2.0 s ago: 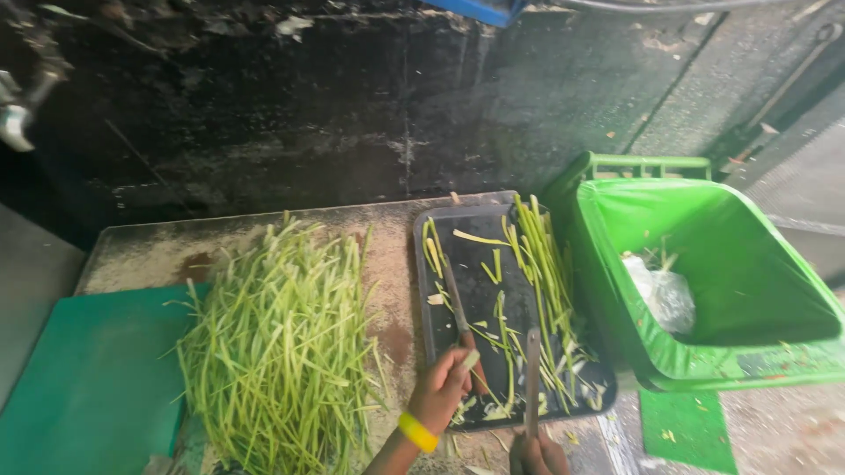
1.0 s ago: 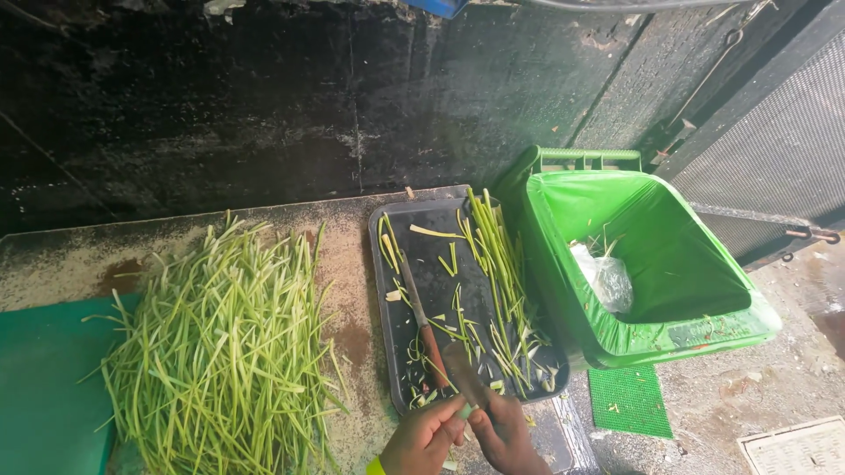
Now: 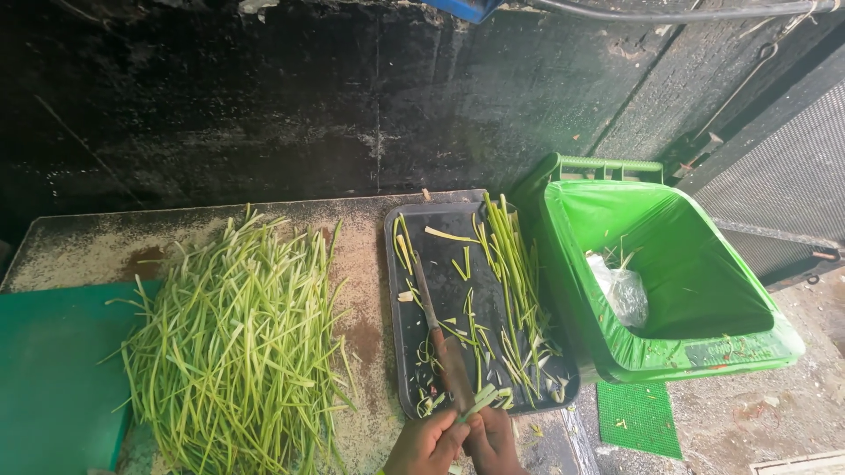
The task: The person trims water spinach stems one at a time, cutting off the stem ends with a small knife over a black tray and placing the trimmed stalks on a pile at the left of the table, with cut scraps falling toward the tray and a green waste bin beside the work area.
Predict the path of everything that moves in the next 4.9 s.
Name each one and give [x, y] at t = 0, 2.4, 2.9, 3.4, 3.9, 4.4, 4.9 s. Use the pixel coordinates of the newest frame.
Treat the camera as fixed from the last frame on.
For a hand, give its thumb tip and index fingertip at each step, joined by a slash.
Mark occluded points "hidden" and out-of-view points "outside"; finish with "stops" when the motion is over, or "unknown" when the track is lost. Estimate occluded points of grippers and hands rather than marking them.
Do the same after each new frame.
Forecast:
small knife with rounded tip: [459, 384] [446, 398] [483, 400] [486, 396] [484, 386] [481, 381] [497, 376]
left hand: [465, 428]/[472, 418] [409, 418]/[416, 388] [465, 437]/[482, 413] [465, 436]/[480, 413] [463, 431]/[480, 410] [463, 432]/[474, 411] [470, 428]/[487, 407]
right hand: [476, 415]/[461, 424] [459, 443]/[452, 451] [475, 430]/[473, 420] [480, 423]/[479, 412] [474, 422]/[473, 410] [481, 414]/[467, 418] [493, 415]/[473, 415]

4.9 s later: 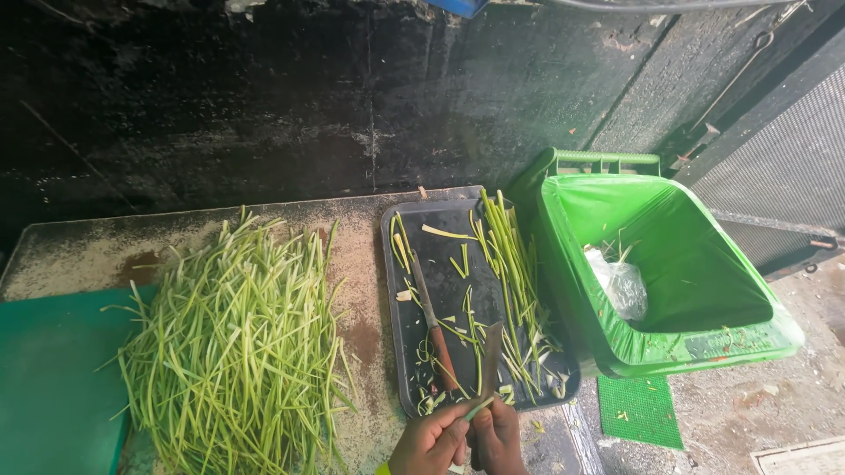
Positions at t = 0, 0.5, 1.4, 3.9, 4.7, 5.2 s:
small knife with rounded tip: [490, 372] [468, 378] [448, 392] hidden hidden [523, 404]
water spinach stem: hidden hidden hidden [464, 288] [472, 357] [482, 448]
left hand: [463, 425]/[480, 403] [461, 431]/[470, 406] [455, 436]/[463, 425] [476, 314]/[469, 311] unknown
right hand: [486, 411]/[468, 411] [473, 412]/[461, 419] [465, 422]/[451, 437] unknown

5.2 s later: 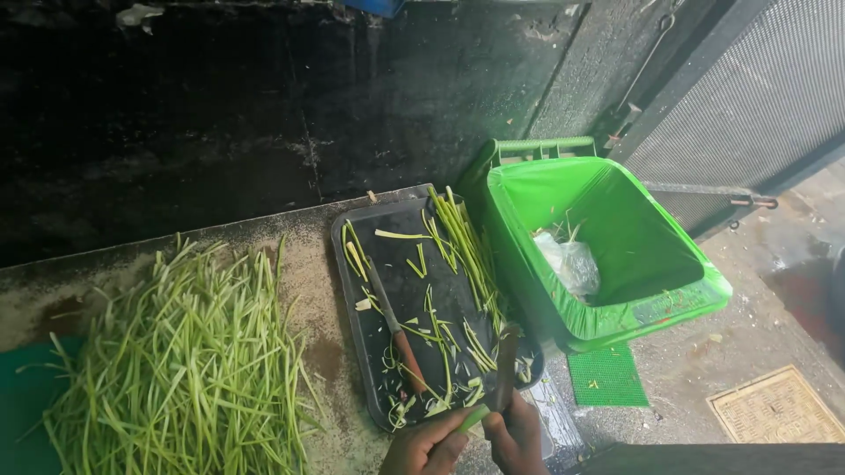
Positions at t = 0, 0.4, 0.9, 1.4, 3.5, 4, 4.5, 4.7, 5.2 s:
small knife with rounded tip: [504, 375] [448, 392] [442, 383] [466, 377] hidden [474, 365] [473, 376] [477, 379] [481, 372]
water spinach stem: [471, 420] [469, 404] [464, 399] [471, 401] hidden hidden hidden hidden hidden
water spinach stem: hidden hidden hidden hidden [385, 379] [453, 414] [464, 416] [465, 415] [469, 410]
left hand: [464, 434]/[475, 409] [457, 431]/[464, 406] [453, 425]/[460, 400] [450, 432]/[457, 406] [368, 414]/[378, 391] [447, 429]/[456, 406] [454, 430]/[469, 402] [457, 429]/[471, 402] [460, 423]/[474, 399]
right hand: [490, 414]/[483, 391] [469, 415]/[459, 416] [469, 407]/[460, 422] [471, 409]/[460, 424] unknown

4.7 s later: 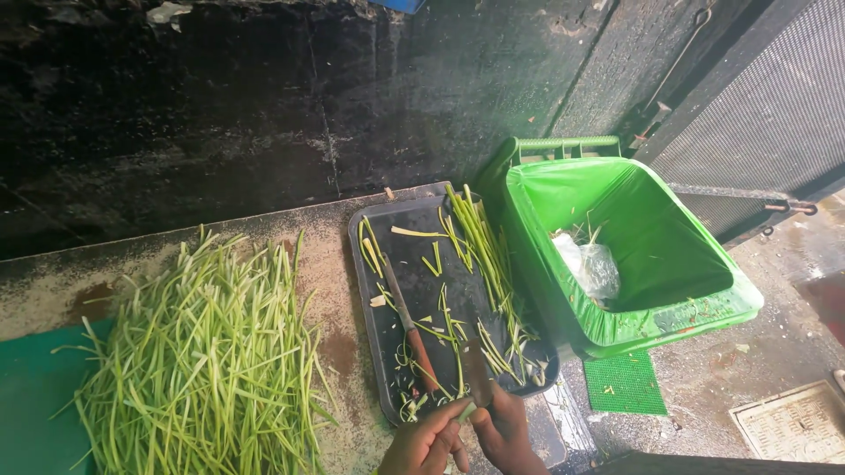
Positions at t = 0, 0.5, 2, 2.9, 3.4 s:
small knife with rounded tip: [478, 377] [483, 370] [448, 369] [444, 375] [438, 375]
water spinach stem: [465, 413] [468, 407] [466, 386] [467, 383] [469, 373]
left hand: [456, 426]/[471, 400] [459, 420]/[474, 397] [453, 407]/[453, 418] [446, 414]/[449, 409] [437, 417]/[441, 408]
right hand: [476, 411]/[472, 397] [479, 401]/[471, 397] [467, 392]/[456, 410] [463, 395]/[448, 412] [460, 394]/[444, 412]

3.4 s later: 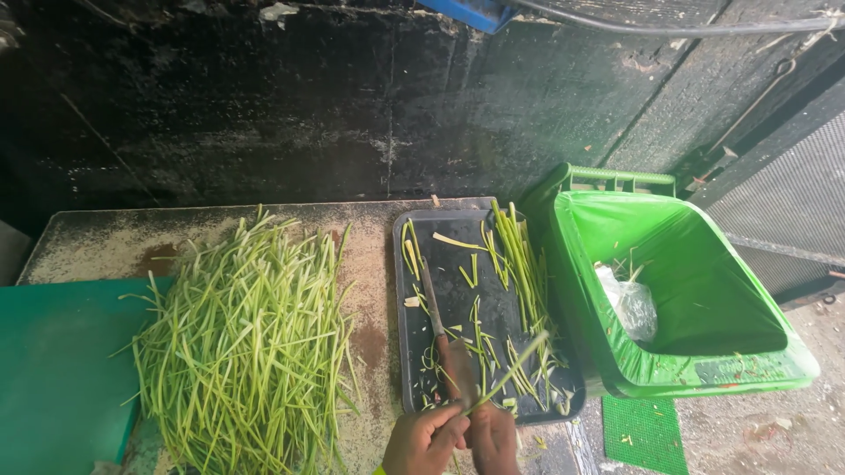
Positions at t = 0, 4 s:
small knife with rounded tip: [463, 383] [513, 351]
right hand: [483, 406]/[464, 421] [505, 416]/[501, 394]

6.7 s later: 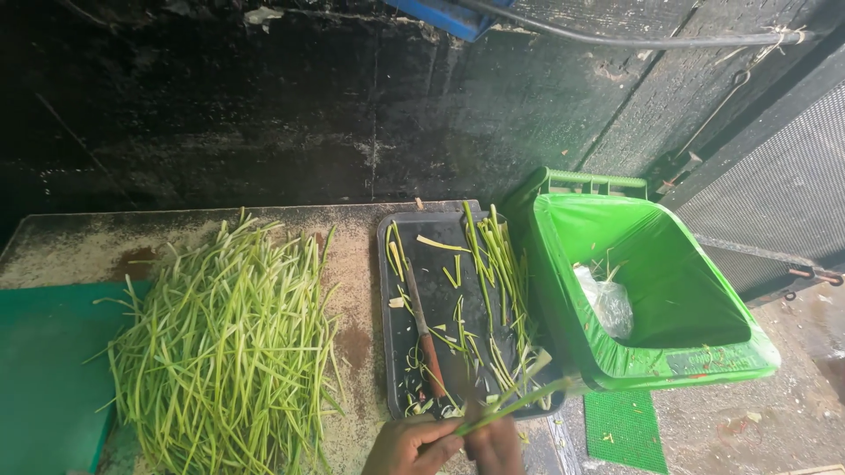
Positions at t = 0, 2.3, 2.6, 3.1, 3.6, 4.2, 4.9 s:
small knife with rounded tip: [474, 406] [491, 366] [464, 369] [496, 384] [485, 392] [459, 405] [480, 383]
water spinach stem: hidden [426, 402] [455, 424] [471, 423] [468, 426] [464, 424] [477, 420]
left hand: [456, 445]/[462, 422] [420, 419]/[420, 393] [441, 442]/[445, 424] [455, 444]/[460, 419] [457, 444]/[470, 416] [460, 433]/[466, 419] [465, 441]/[469, 420]
right hand: [479, 428]/[465, 437] [489, 453]/[477, 442] [467, 424]/[458, 427] [482, 424]/[487, 409] [474, 429]/[478, 418] [473, 424]/[482, 419] [485, 428]/[471, 437]

